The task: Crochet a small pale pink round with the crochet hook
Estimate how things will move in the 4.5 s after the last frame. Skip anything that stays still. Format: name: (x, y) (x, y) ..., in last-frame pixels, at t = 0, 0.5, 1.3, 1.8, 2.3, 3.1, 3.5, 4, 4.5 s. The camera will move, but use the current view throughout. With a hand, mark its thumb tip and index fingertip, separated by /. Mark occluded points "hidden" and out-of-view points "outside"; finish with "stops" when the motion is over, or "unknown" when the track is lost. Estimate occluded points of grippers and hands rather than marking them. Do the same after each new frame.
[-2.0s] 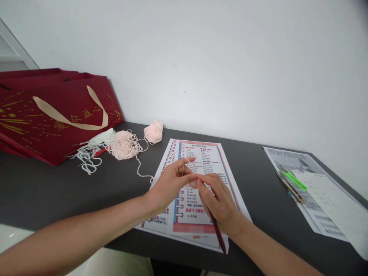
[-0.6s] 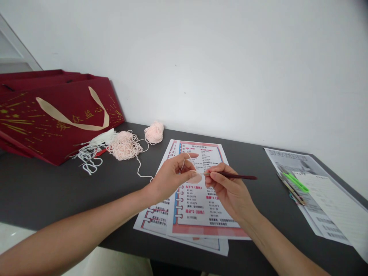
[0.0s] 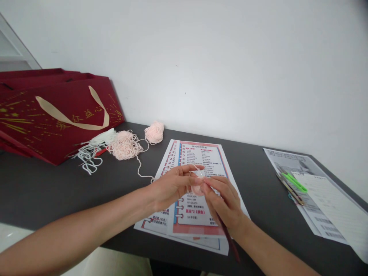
crochet hook with dark red handle: (220, 219) (236, 189) (238, 183) (228, 176) (233, 179) (232, 192) (217, 215) (217, 210) (225, 197)
small pale pink crocheted round: (197, 188) (195, 181) (190, 181) (190, 184) (196, 183) (194, 180) (194, 181) (196, 185) (194, 176)
left hand: (204, 180)/(205, 168) (199, 174)/(201, 160) (197, 177)/(204, 164) (198, 181)/(205, 168) (201, 178)/(201, 163) (196, 174)/(197, 162) (196, 173)/(196, 163) (202, 178)/(201, 166) (196, 170)/(195, 155)
right hand: (205, 192)/(196, 194) (211, 179)/(212, 177) (213, 180)/(216, 178) (215, 178)/(217, 177) (212, 177)/(215, 176) (206, 182)/(205, 182) (202, 193)/(194, 191) (203, 188)/(195, 188) (206, 182)/(203, 181)

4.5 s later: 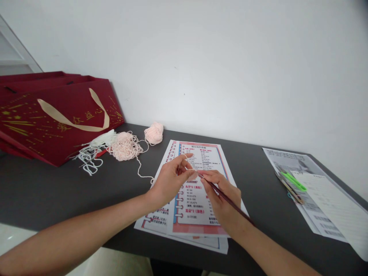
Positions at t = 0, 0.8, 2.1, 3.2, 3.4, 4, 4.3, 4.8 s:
crochet hook with dark red handle: (223, 195) (230, 184) (232, 192) (233, 179) (226, 173) (231, 176) (234, 184) (224, 204)
small pale pink crocheted round: (193, 176) (191, 174) (193, 179) (186, 185) (190, 182) (194, 181) stops
left hand: (195, 169)/(194, 155) (194, 170)/(195, 170) (197, 171)/(199, 160) (193, 181)/(202, 173) (196, 180)/(202, 169) (199, 174)/(199, 161) (199, 173)/(198, 160) (195, 173)/(195, 160)
right hand: (205, 181)/(201, 180) (207, 177)/(206, 176) (207, 180)/(206, 181) (213, 180)/(214, 179) (212, 173)/(215, 175) (211, 174)/(212, 175) (210, 177)/(209, 177) (204, 186)/(200, 187)

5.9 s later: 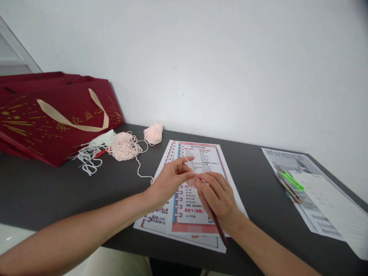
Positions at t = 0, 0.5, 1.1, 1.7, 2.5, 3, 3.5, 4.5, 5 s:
crochet hook with dark red handle: (213, 212) (225, 177) (223, 172) (214, 211) (235, 181) (228, 174) (231, 176) (215, 211) (212, 211)
small pale pink crocheted round: (192, 181) (190, 174) (194, 178) (195, 186) (188, 179) (185, 185) (192, 179) (191, 180) (194, 184)
left hand: (198, 173)/(195, 157) (194, 170)/(195, 156) (195, 172)/(196, 168) (201, 179)/(202, 167) (194, 174)/(200, 163) (192, 181)/(201, 171) (198, 172)/(197, 161) (194, 172)/(194, 161) (198, 176)/(199, 168)
right hand: (199, 187)/(193, 186) (210, 170)/(208, 175) (210, 170)/(211, 173) (202, 187)/(194, 185) (211, 176)/(210, 175) (214, 175)/(214, 174) (210, 173)/(210, 173) (200, 192)/(193, 190) (200, 190)/(193, 188)

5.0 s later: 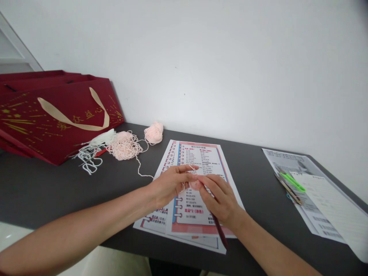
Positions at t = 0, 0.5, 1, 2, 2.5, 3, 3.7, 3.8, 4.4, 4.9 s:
crochet hook with dark red handle: (213, 212) (230, 190) (224, 203) (228, 201) (229, 197) (234, 182) (238, 187) (238, 185) (226, 174) (234, 184)
small pale pink crocheted round: (195, 185) (193, 176) (192, 175) (196, 184) (195, 184) (191, 180) (185, 182) (185, 184) (195, 181) (194, 181)
left hand: (199, 177)/(200, 168) (196, 169)/(195, 155) (193, 168)/(194, 172) (202, 178)/(202, 163) (200, 177)/(204, 166) (196, 174)/(201, 162) (191, 178)/(201, 170) (191, 179)/(201, 171) (201, 175)/(197, 173) (200, 175)/(199, 164)
right hand: (201, 191)/(194, 189) (207, 178)/(205, 178) (206, 186)/(200, 185) (206, 185)/(202, 184) (206, 182)/(204, 181) (211, 176)/(211, 174) (213, 185)/(213, 182) (213, 184)/(216, 181) (212, 170)/(214, 172) (211, 176)/(210, 174)

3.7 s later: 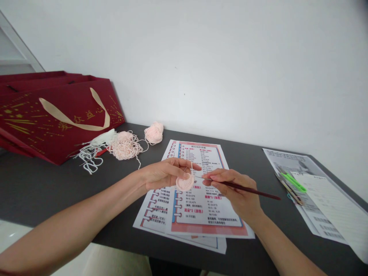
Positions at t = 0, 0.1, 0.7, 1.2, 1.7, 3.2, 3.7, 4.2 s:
crochet hook with dark red handle: (237, 186) (237, 184) (226, 174) (234, 183) (233, 190) (212, 209) (224, 177) (230, 181)
small pale pink crocheted round: (185, 182) (184, 183) (194, 181) (193, 181) (192, 181) (192, 180) (191, 174) (191, 175)
left hand: (190, 177)/(200, 169) (190, 178)/(200, 171) (200, 175)/(197, 172) (199, 174)/(198, 164) (197, 173)/(198, 163) (197, 172)/(196, 158) (194, 169)/(195, 155) (192, 169)/(193, 171)
right hand: (212, 184)/(213, 182) (213, 184)/(215, 180) (211, 170)/(213, 171) (211, 176)/(209, 174) (209, 180)/(206, 179) (200, 187)/(192, 184) (211, 169)/(209, 173) (208, 175)/(206, 175)

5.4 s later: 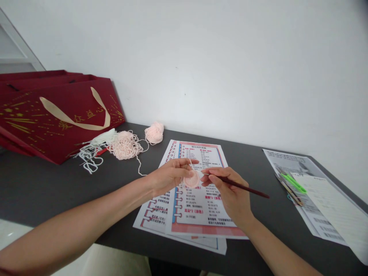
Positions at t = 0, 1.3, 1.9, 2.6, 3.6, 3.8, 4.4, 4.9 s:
crochet hook with dark red handle: (233, 183) (227, 178) (225, 174) (235, 179) (208, 215) (207, 214) (231, 190) (225, 209)
small pale pink crocheted round: (191, 179) (195, 182) (197, 184) (194, 183) (193, 186) (193, 185) (192, 176) (192, 177)
left hand: (195, 174)/(200, 162) (199, 175)/(201, 162) (202, 180)/(202, 161) (199, 177)/(200, 160) (199, 181)/(202, 171) (200, 177)/(199, 162) (196, 172)/(202, 165) (196, 173)/(199, 173)
right hand: (211, 176)/(209, 174) (212, 174)/(212, 175) (212, 171)/(213, 173) (213, 175)/(214, 179) (198, 191)/(191, 192) (198, 190)/(193, 194) (208, 179)/(209, 183) (207, 190)/(203, 195)

